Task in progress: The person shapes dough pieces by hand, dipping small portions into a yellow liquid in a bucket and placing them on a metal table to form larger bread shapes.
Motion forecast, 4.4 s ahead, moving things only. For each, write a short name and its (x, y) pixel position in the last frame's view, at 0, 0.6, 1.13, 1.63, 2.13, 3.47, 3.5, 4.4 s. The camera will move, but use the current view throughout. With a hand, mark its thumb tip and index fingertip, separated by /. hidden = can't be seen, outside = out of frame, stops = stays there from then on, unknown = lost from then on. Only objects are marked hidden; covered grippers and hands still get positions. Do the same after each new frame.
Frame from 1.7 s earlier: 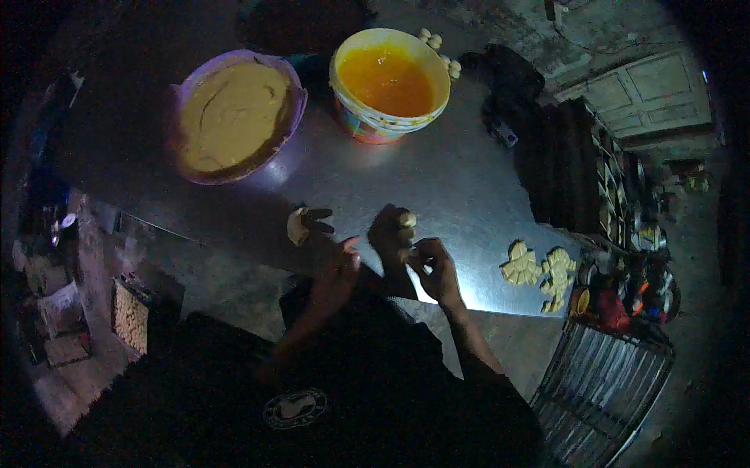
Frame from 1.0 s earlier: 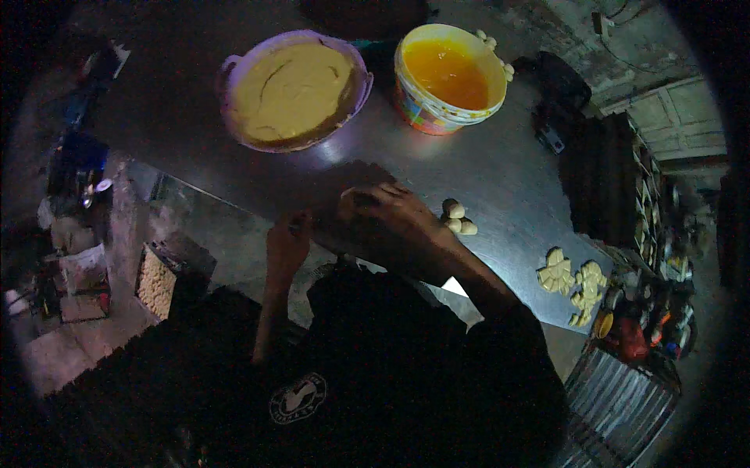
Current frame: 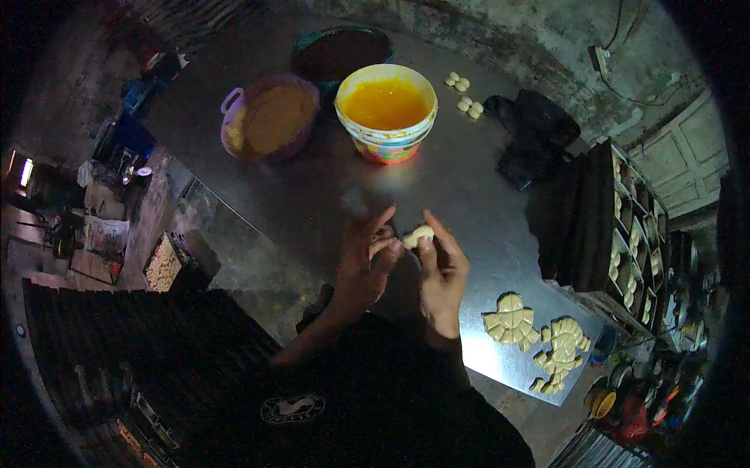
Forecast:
dough piece with dark filling: (417, 236) (301, 166) (232, 107) (323, 78) (260, 89) (347, 311) (347, 317) (406, 234)
left hand: (397, 246)/(397, 224) (279, 174)/(296, 163) (257, 119)/(271, 99) (282, 117)/(295, 115) (251, 116)/(266, 110) (356, 303)/(371, 285) (360, 306)/(375, 289) (391, 235)/(394, 202)
right hand: (421, 240)/(423, 216) (317, 177)/(321, 159) (246, 102)/(269, 79) (336, 81)/(331, 79) (276, 83)/(281, 76) (377, 310)/(366, 307) (381, 313)/(373, 308) (411, 239)/(421, 227)

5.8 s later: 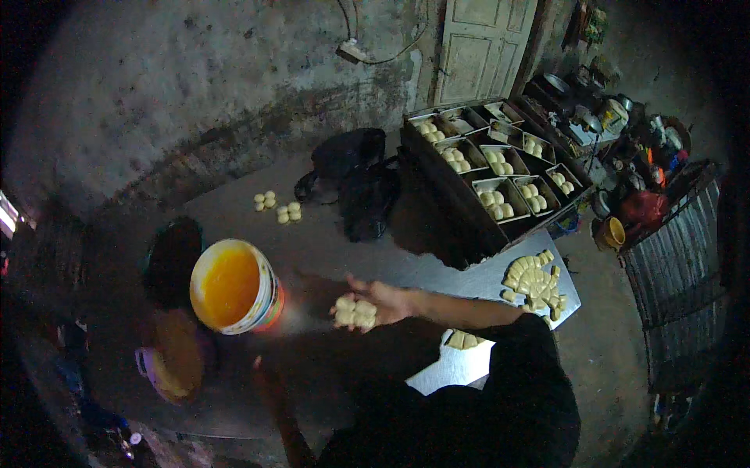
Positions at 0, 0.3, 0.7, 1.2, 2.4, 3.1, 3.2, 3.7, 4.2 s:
cluster of dough balls: (354, 312) (453, 114) (463, 121) hidden hidden hidden hidden hidden hidden
dough piece with cream filling: hidden hidden hidden hidden (490, 291) (236, 446) (216, 434) (194, 393) (200, 414)
dough piece with cream filling: hidden hidden hidden hidden (390, 328) (408, 338) stops
left hand: (283, 364)/(261, 354) (328, 367)/(306, 360) (383, 359)/(366, 348) (468, 324)/(469, 310) (405, 335)/(399, 323) (250, 458)/(236, 428) (231, 436)/(215, 408) (227, 410)/(228, 403) (213, 422)/(218, 412)
right hand: (349, 277)/(335, 309) (445, 99)/(433, 113) (459, 117)/(460, 115) (500, 314)/(502, 305) (494, 301)/(488, 292) (232, 446)/(213, 402) (212, 438)/(195, 401) (196, 391)/(186, 387) (195, 406)/(186, 394)

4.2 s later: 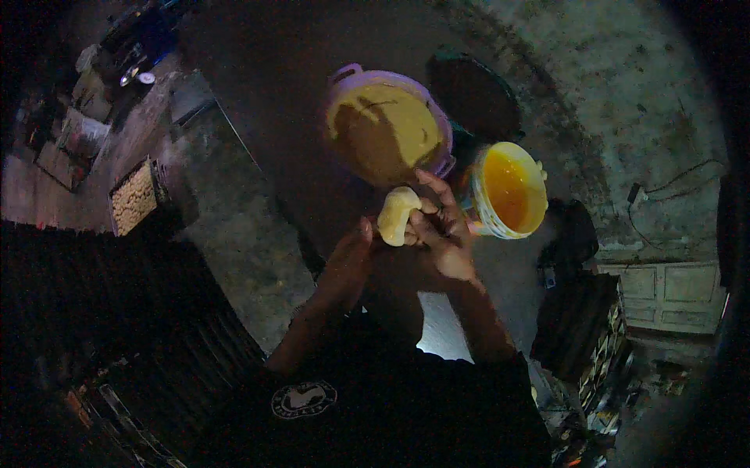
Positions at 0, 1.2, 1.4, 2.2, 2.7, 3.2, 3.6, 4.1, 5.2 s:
dough piece with cream filling: (397, 215) (498, 366) (481, 348) (448, 311) stops
dough piece with cream filling: (496, 350) (496, 350) (496, 350) (496, 350) (498, 349) (525, 356) (422, 317) (361, 157) (502, 336)
left hand: (380, 229)/(384, 223) (500, 348)/(506, 342) (480, 345)/(494, 334) (451, 295)/(455, 291) (448, 292)/(449, 282) (503, 347)/(506, 335) (393, 342)/(427, 306) (344, 217)/(324, 191) (480, 342)/(488, 313)
right hand: (416, 211)/(412, 184) (509, 376)/(519, 373) (489, 362)/(507, 340) (448, 317)/(461, 303) (493, 348)/(497, 342) (511, 346)/(519, 338) (406, 308)/(425, 265) (372, 173)/(367, 158) (482, 344)/(497, 329)

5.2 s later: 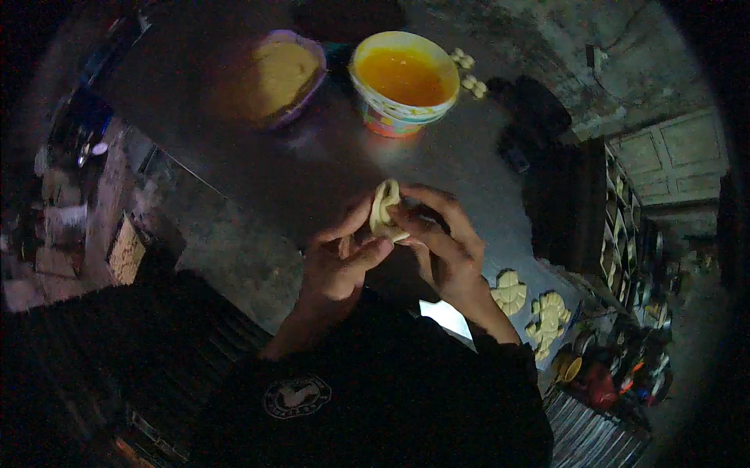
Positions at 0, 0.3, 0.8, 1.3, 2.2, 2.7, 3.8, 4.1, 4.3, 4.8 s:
dough piece with cream filling: (386, 211) (482, 277) (521, 317) (461, 212) (399, 233) stops
dough piece with yellow filling: hidden hidden hidden hidden hidden (503, 285) (395, 175) (317, 109) (392, 65) (391, 83)
left hand: (385, 235)/(384, 196) (452, 265)/(462, 253) (503, 303)/(513, 293) (441, 198)/(467, 197) (407, 219)/(412, 218) (490, 308)/(497, 303) (359, 276)/(420, 198) (349, 125)/(345, 88) (364, 126)/(354, 106) (329, 114)/(351, 117)
right hand: (396, 239)/(397, 211) (473, 300)/(478, 288) (506, 311)/(516, 305) (440, 236)/(463, 191) (451, 282)/(459, 269) (512, 278)/(520, 277) (393, 177)/(415, 123) (342, 109)/(363, 70) (382, 66)/(384, 41) (405, 58)/(396, 65)

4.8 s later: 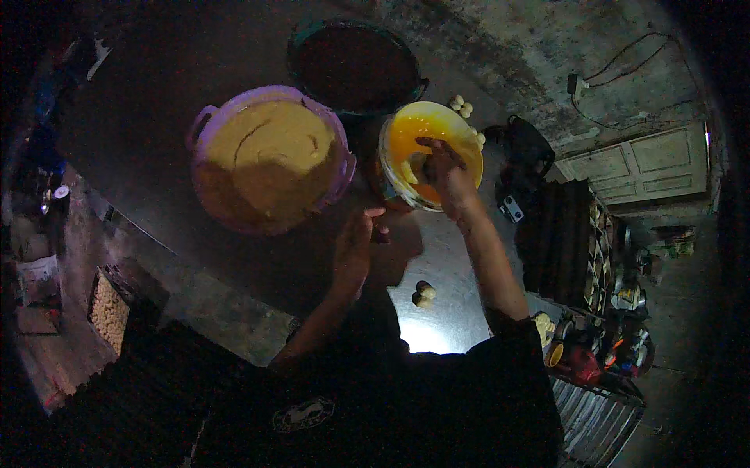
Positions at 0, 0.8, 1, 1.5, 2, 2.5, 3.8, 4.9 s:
dough piece with yellow filling: (418, 168) (550, 336) (564, 360) (562, 380) (531, 345) (450, 310) hidden (434, 306)
dough piece with dark filling: hidden hidden hidden hidden hidden hidden (528, 325) (343, 97)
left hand: (367, 217)/(383, 212) (518, 335)/(523, 310) (541, 347)/(548, 334) (529, 359)/(544, 353) (498, 324)/(507, 302) (421, 277)/(425, 267) (520, 327)/(524, 316) (303, 211)/(299, 190)
right hand: (436, 144)/(420, 144) (529, 334)/(540, 327) (540, 358)/(549, 353) (546, 370)/(556, 369) (499, 344)/(524, 323) (442, 308)/(450, 302) (523, 331)/(533, 322) (349, 97)/(337, 80)

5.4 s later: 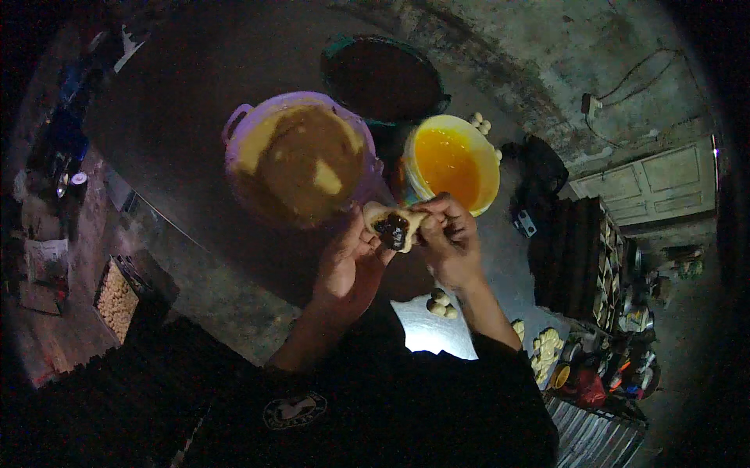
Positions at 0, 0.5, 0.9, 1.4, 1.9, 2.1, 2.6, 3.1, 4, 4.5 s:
dough piece with dark filling: (393, 226) (518, 319) (538, 375) (540, 359) (474, 295) (450, 301) hidden hidden hidden hidden
cluster of dough balls: hidden hidden hidden hidden hidden (439, 303) (426, 296) (549, 302) hidden hidden
left hand: (356, 214)/(381, 207) (507, 327)/(518, 307) (539, 352)/(541, 342) (538, 341)/(542, 328) (477, 292)/(480, 275) (434, 310)/(452, 281) (429, 308)/(432, 279) (427, 284)/(430, 271) (426, 292)/(430, 277) (370, 284)/(370, 268)
right hand: (420, 220)/(417, 199) (518, 339)/(528, 329) (543, 381)/(551, 376) (538, 375)/(555, 362) (479, 299)/(484, 286) (456, 300)/(460, 293) (430, 319)/(432, 295) (567, 278)/(545, 280) (588, 216)/(587, 208) (484, 162)/(477, 148)

